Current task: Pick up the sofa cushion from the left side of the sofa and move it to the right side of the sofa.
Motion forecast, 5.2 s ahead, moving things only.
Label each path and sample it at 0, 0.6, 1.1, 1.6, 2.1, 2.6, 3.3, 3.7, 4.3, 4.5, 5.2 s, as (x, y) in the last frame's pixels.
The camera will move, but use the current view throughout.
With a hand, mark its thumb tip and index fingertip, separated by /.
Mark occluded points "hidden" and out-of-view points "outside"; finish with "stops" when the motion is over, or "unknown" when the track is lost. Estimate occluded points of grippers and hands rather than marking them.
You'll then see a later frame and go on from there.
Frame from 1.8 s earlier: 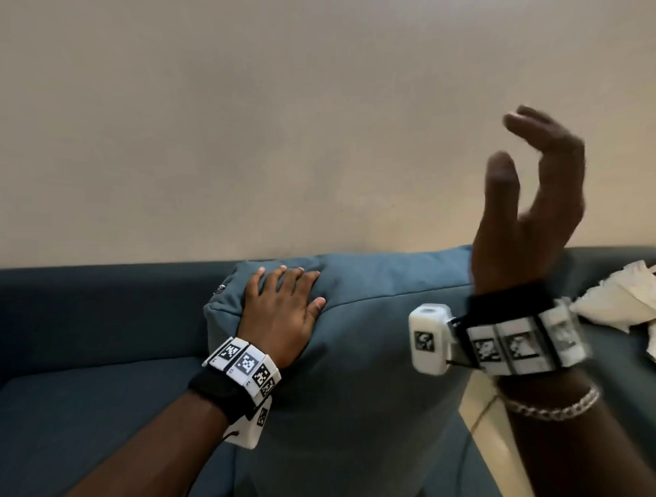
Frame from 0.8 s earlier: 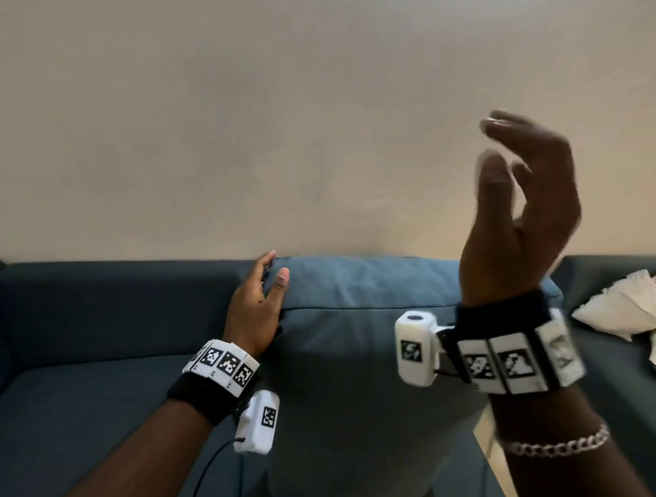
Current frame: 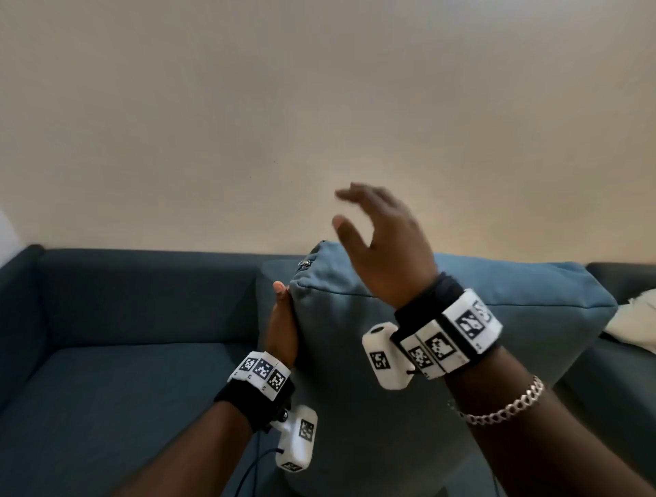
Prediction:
large blue sofa cushion: (420, 369) (432, 367) (416, 361) (412, 358) (400, 357) (383, 343) (298, 339) (313, 384) (315, 408) (316, 414) (431, 354)
left hand: (280, 274)/(314, 281) (325, 282)/(316, 256) (317, 278)/(337, 253) (350, 261)/(330, 259) (334, 285)/(317, 282) (349, 280)/(326, 251) (253, 233)/(230, 251) (162, 340)/(131, 337) (358, 425)/(352, 351) (382, 411)/(353, 366) (375, 306)/(361, 323)
right hand: (341, 224)/(340, 199) (404, 215)/(402, 186) (384, 289)/(376, 259) (393, 287)/(389, 269) (422, 283)/(414, 273) (485, 242)/(471, 252) (382, 313)/(390, 327) (312, 334)/(326, 340) (351, 413)/(338, 406) (434, 371)/(447, 360) (512, 255)/(520, 282)

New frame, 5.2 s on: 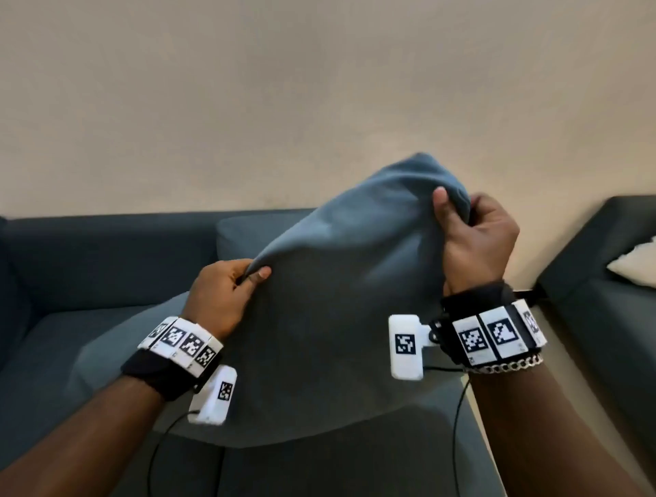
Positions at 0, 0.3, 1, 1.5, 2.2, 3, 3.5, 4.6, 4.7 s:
large blue sofa cushion: (328, 328) (343, 263) (271, 338) (287, 335) (312, 338) (296, 343) (304, 342) (258, 350) (267, 348)
left hand: (271, 272)/(262, 291) (199, 289)/(200, 314) (135, 231)/(157, 258) (149, 233)/(182, 244) (149, 233)/(165, 243) (269, 229)/(266, 208) (280, 241)/(279, 213) (82, 301)/(111, 290) (156, 341)/(161, 327)
right hand: (435, 200)/(447, 235) (173, 124)/(224, 148) outside (86, 154)/(98, 98) (221, 258)/(228, 229) (294, 249)/(311, 218) (346, 248)/(364, 236) (68, 301)/(77, 225) (96, 358)/(73, 271)

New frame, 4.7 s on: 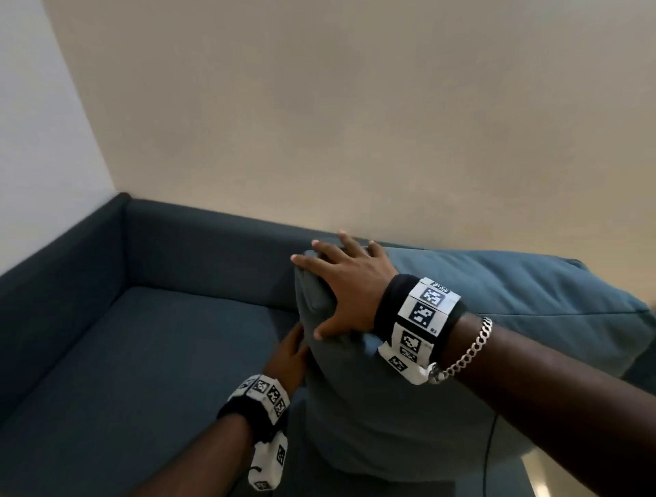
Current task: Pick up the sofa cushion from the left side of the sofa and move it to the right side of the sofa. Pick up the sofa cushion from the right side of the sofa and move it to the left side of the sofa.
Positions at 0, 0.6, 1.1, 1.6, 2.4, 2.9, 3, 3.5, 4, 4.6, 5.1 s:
large blue sofa cushion: (446, 359) (424, 314) (301, 408) (340, 405) (273, 349) (200, 318) (180, 318) (197, 288) (214, 295) (222, 295) (210, 293)
left hand: (322, 332)/(321, 321) (337, 288)/(331, 281) (383, 381)/(371, 377) (248, 370)/(249, 330) (155, 260)/(144, 267) (91, 227)/(77, 233) (77, 218)/(69, 226) (129, 200)/(126, 197) (165, 251)/(147, 229) (167, 249)/(166, 226) (182, 249)/(186, 231)
right hand: (315, 334)/(299, 259) (459, 155)/(478, 147) (454, 380)/(452, 366) (386, 368)/(393, 360) (306, 261)/(319, 270) (249, 247)/(254, 250) (232, 243)/(236, 247) (236, 207)/(241, 210) (171, 254)/(177, 237) (168, 243)/(173, 229) (193, 237)/(206, 227)

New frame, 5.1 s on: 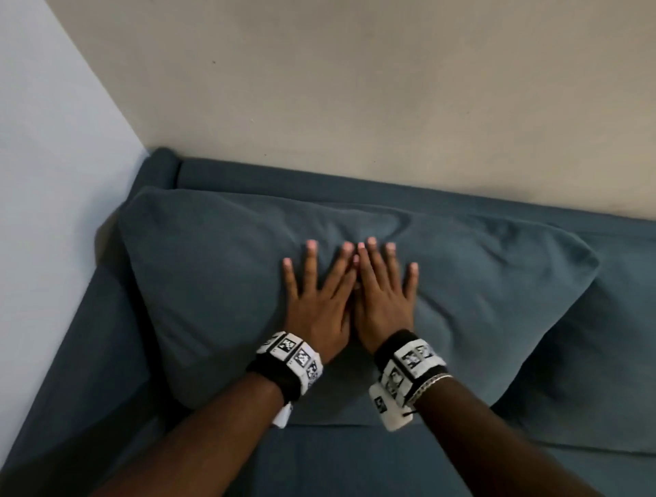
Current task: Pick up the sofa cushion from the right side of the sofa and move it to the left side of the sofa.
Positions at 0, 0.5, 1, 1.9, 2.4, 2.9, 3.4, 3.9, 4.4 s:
large blue sofa cushion: (338, 302) (333, 295) (318, 294) (338, 304) (359, 314) stops
smaller blue sofa cushion: (594, 354) (594, 354) (594, 354) (594, 354) (594, 354) (594, 354) (594, 354) outside outside
left hand: (344, 301)/(340, 258) (354, 347)/(342, 308) (300, 373)/(271, 350) (256, 309)/(215, 288) (347, 449)/(344, 407) outside/(646, 471) outside outside/(638, 292) outside
right hand: (364, 279)/(376, 245) (366, 327)/(387, 297) (372, 369)/(395, 346) (463, 314)/(499, 300) (439, 455)/(450, 417) outside outside outside outside

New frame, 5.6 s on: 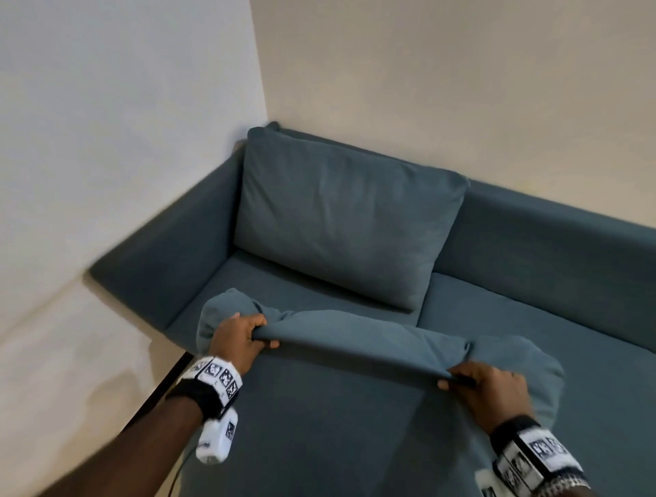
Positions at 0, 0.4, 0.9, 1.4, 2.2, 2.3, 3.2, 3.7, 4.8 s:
smaller blue sofa cushion: (364, 400) (368, 371) (375, 385) (375, 374) (385, 372) (387, 374) (373, 394) (363, 392) (338, 394)
left hand: (274, 346)/(262, 342) (320, 331)/(315, 301) (297, 329)/(294, 296) (271, 320)/(272, 296) (254, 328)/(255, 309) (256, 326)/(255, 309) (296, 301)/(291, 286) (344, 319)/(335, 297) (389, 333)/(372, 305)
right hand: (441, 395)/(451, 388) (375, 325)/(383, 310) (350, 327)/(366, 308) (273, 268)/(286, 252) (259, 294)/(269, 291) (256, 252)/(263, 252) (325, 247)/(338, 238) (353, 287)/(369, 277) (431, 274)/(438, 267)

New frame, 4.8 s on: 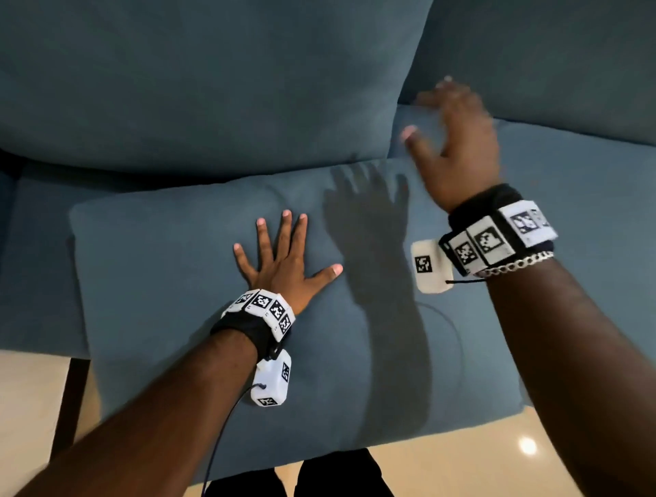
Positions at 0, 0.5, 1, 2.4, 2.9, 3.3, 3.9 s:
smaller blue sofa cushion: (292, 318) (303, 306) (302, 307) (280, 335) (277, 338) (266, 340) (279, 337)
left hand: (341, 266)/(301, 217) (343, 263)/(305, 215) (345, 262)/(308, 217) (190, 312)/(172, 265) (114, 357)/(93, 328) (94, 408)/(122, 380) (122, 395)/(102, 361)
right hand: (405, 138)/(415, 112) (491, 123)/(521, 89) (521, 166)/(551, 134) (287, 283)/(311, 248) (160, 316)/(187, 271) (81, 379)/(88, 332) (82, 381)/(74, 331)

